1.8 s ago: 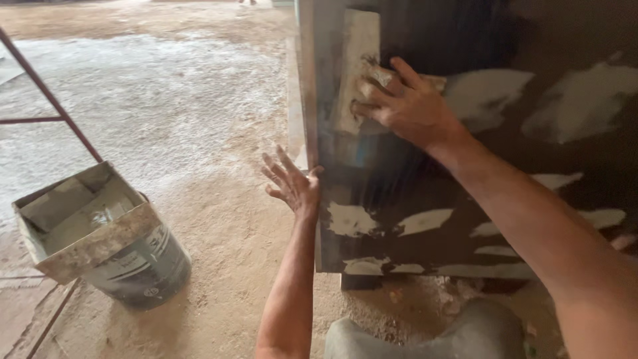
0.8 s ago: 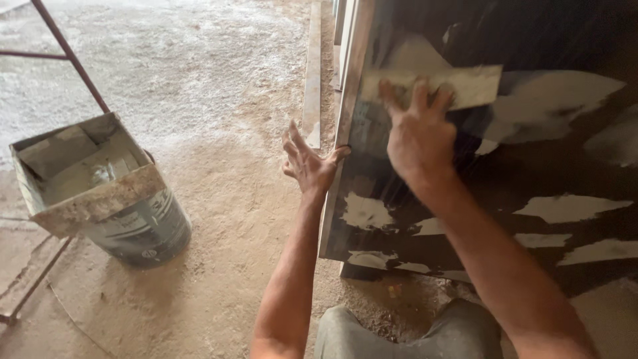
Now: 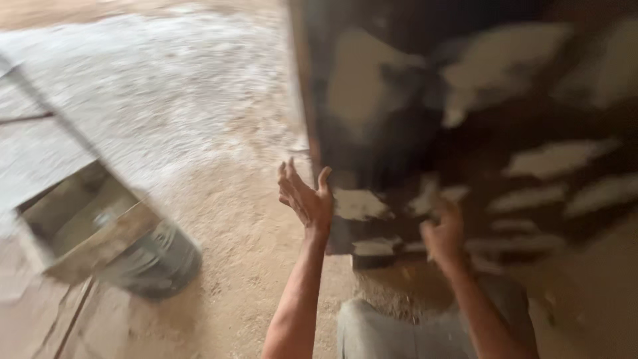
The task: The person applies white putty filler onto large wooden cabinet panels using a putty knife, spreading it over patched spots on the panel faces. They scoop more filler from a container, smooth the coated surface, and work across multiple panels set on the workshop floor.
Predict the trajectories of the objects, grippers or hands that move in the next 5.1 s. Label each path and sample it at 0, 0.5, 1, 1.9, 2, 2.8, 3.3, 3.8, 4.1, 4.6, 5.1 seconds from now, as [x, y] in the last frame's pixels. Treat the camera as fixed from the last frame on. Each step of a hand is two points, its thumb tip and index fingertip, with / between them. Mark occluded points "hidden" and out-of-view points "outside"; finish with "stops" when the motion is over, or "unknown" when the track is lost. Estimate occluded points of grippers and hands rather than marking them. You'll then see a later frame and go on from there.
wide putty knife with handle: [429, 197] [535, 215] [545, 188] [557, 164] [572, 130] [569, 242] [565, 177] [601, 185] [539, 199] [516, 194] [556, 191]
left hand: [327, 168]/[287, 156] [426, 174]/[378, 143] [436, 170]/[380, 143] [434, 172]/[384, 146] [435, 173]/[385, 146] [426, 182]/[384, 143] [421, 182]/[371, 145] [424, 180]/[381, 144] stops
right hand: [427, 218]/[428, 188] [516, 230]/[536, 207] [536, 198]/[526, 183] [535, 180]/[530, 166] [553, 161]/[542, 141] [573, 229]/[585, 219] [550, 179]/[561, 173] [583, 191]/[605, 179] [523, 214]/[536, 189] [496, 204]/[497, 189] [536, 201]/[559, 186]

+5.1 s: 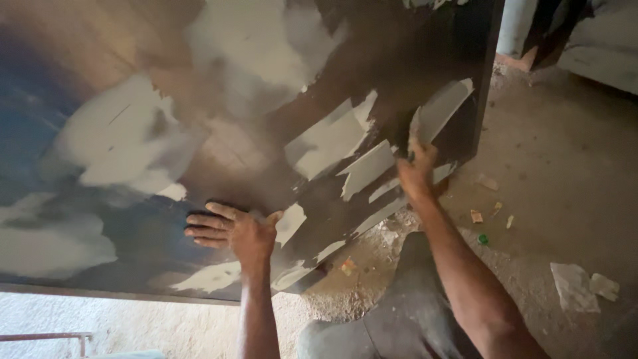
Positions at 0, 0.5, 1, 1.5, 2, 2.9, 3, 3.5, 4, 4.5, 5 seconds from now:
wide putty knife with handle: [414, 138] [335, 199] [350, 256] [314, 229] [317, 211] [275, 273] [265, 266] [224, 249] [294, 220] [399, 254] [455, 239]
left hand: [282, 212]/[205, 207] [282, 211]/[207, 206] [274, 224]/[226, 222] [220, 269]/[181, 273] [196, 287]/[142, 318] [206, 277]/[150, 305] [207, 275]/[149, 304] [202, 279]/[144, 303] [203, 278]/[155, 294] [169, 289]/[153, 292] [246, 276]/[237, 268]
right hand: [400, 160]/[415, 130] [334, 225]/[331, 190] [344, 275]/[345, 243] [313, 249]/[295, 239] [309, 239]/[316, 208] [272, 282]/[252, 279] [266, 281]/[247, 282] [245, 263]/[233, 266] [326, 254]/[295, 243] [386, 264]/[375, 240] [461, 243]/[452, 230]

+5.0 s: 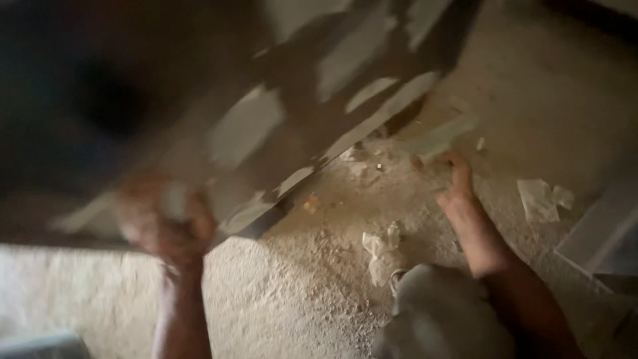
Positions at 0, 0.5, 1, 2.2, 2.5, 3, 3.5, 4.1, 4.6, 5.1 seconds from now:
wide putty knife with handle: [437, 146] [379, 117] [368, 100] [402, 98] [368, 127] [425, 72] [375, 120] [415, 94] [359, 141] [425, 73]
left hand: [190, 182]/[174, 169] [299, 232]/[289, 205] [285, 232]/[278, 203] [288, 206]/[267, 181] [287, 206]/[264, 184] [290, 204]/[266, 178] [288, 205]/[267, 179] [282, 211]/[263, 184] [278, 209]/[255, 185] [278, 210]/[253, 186]
right hand: [444, 148]/[433, 137] [375, 145]/[366, 123] [365, 130]/[356, 114] [383, 114]/[409, 87] [339, 150]/[362, 123] [412, 98]/[423, 71] [357, 146]/[371, 109] [398, 116]/[411, 95] [340, 153]/[356, 125] [412, 102]/[421, 72]

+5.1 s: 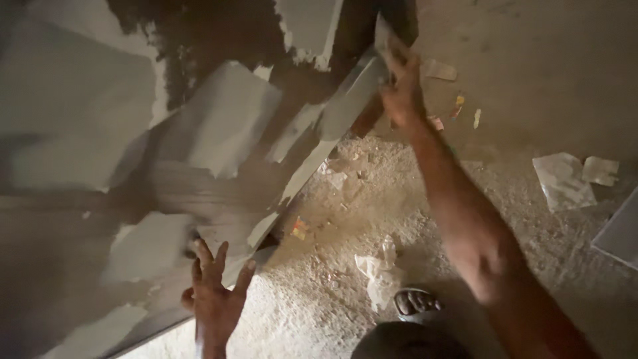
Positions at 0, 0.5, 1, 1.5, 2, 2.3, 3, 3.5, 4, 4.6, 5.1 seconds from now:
wide putty knife with handle: [389, 45] [321, 172] [323, 146] [331, 160] [308, 165] [279, 211] [329, 148] [285, 268] [318, 241] [277, 211] [300, 224]
left hand: [254, 267]/[224, 245] [259, 266]/[232, 243] [254, 322]/[235, 285] [261, 348]/[250, 309] [266, 351]/[262, 314] outside/[257, 343] [255, 350]/[247, 315] outside [71, 355]/outside outside [86, 350]/outside
right hand: [383, 85]/[383, 46] [328, 196]/[309, 171] [308, 174]/[324, 139] [330, 171]/[328, 144] [308, 190]/[305, 153] [275, 234]/[277, 199] [327, 165]/[326, 128] [306, 281]/[287, 269] [313, 253]/[309, 220] [260, 233]/[274, 205] [290, 239]/[293, 210]

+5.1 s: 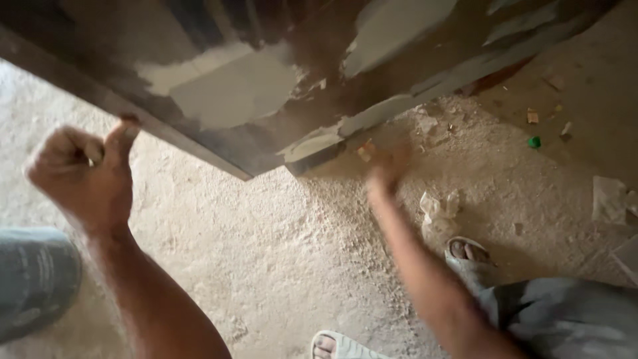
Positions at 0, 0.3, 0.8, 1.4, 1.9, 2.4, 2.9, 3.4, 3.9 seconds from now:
wide putty knife with handle: [391, 140] [403, 111] [322, 151] [315, 145] [266, 185] [319, 141] [324, 187] [313, 164] [306, 157]
left hand: [126, 128]/[104, 166] [138, 117]/[110, 152] [141, 119]/[110, 159] [156, 109]/[132, 153] [157, 111]/[123, 158] [178, 101]/[157, 135] [164, 108]/[140, 144] [151, 116]/[115, 158] [152, 117]/[119, 157]
right hand: [368, 151]/[394, 123] [377, 132]/[395, 99] [309, 166]/[317, 139] [302, 143]/[336, 125] [263, 203]/[268, 171] [310, 164]/[315, 128] [333, 188]/[321, 183] [319, 149]/[308, 146] [311, 168]/[310, 163]

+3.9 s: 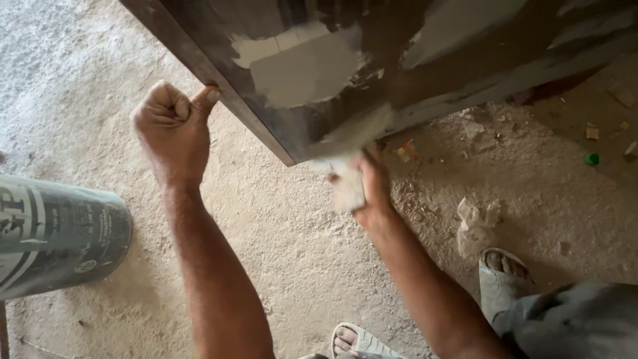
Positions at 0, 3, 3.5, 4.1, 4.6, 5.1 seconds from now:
wide putty knife with handle: [347, 148] hidden hidden outside outside outside

